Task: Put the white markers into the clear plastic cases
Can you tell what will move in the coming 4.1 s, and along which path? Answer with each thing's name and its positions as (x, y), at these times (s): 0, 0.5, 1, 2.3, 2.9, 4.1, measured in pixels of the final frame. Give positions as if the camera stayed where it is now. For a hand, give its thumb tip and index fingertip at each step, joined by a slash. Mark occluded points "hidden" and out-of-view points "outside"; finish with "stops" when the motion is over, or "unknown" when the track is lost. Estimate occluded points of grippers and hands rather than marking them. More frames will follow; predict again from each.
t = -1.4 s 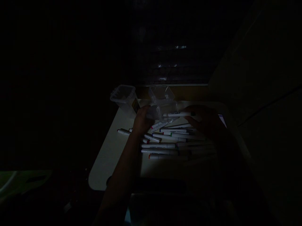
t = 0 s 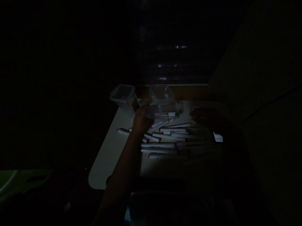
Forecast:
white marker with yellow ends: (178, 126) (177, 125) (179, 123) (193, 104) (176, 113) (162, 116)
right hand: (192, 118)/(188, 117) (189, 125)/(184, 123) (190, 123)/(188, 123) (210, 105)/(208, 96) (191, 113)/(188, 107) (181, 120)/(176, 115)

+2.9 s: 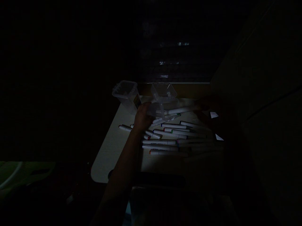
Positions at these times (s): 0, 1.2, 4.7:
white marker with yellow ends: (182, 110) (165, 114) hidden
white marker with black ends: (192, 125) (189, 124) (183, 113)
right hand: (195, 111)/(192, 105) (183, 118)/(178, 113) (199, 115)/(193, 110)

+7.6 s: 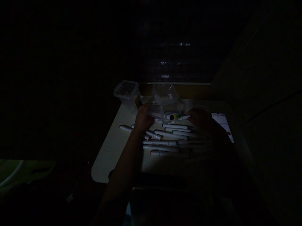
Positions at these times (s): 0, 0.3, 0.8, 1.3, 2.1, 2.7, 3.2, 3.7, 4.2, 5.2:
white marker with dark teal ends: (179, 119) (184, 116) (188, 116) (194, 117) (177, 119) (173, 119) (160, 117) stops
right hand: (188, 118)/(185, 116) (193, 112)/(189, 109) unknown

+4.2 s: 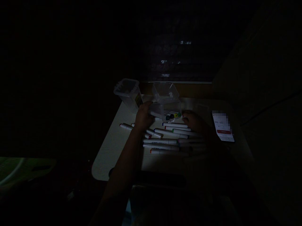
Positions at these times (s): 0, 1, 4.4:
white marker with pink ends: hidden (194, 107) (171, 106)
left hand: (151, 116)/(153, 103) (154, 116)/(153, 102) (158, 116)/(155, 103)
right hand: (184, 119)/(180, 117) (201, 107)/(197, 104) (196, 124)/(193, 116)

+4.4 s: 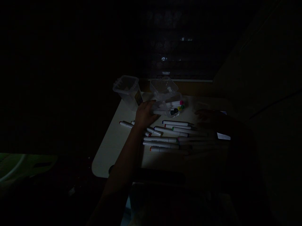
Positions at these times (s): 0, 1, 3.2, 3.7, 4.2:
white marker with bright green ends: (185, 131) (184, 131) hidden hidden (187, 103)
right hand: (197, 122)/(193, 114) (180, 129)/(178, 129) unknown

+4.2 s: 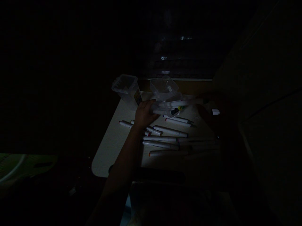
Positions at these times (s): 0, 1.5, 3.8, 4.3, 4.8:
white marker with bright green ends: (187, 102) (168, 106) hidden hidden (170, 105)
white marker with dark blue ends: (171, 131) (171, 131) (197, 104) (185, 105) (166, 107)
right hand: (197, 107)/(191, 96) (193, 111)/(189, 110) (214, 105)/(209, 98) (191, 109)/(187, 102) (195, 108)/(190, 104)

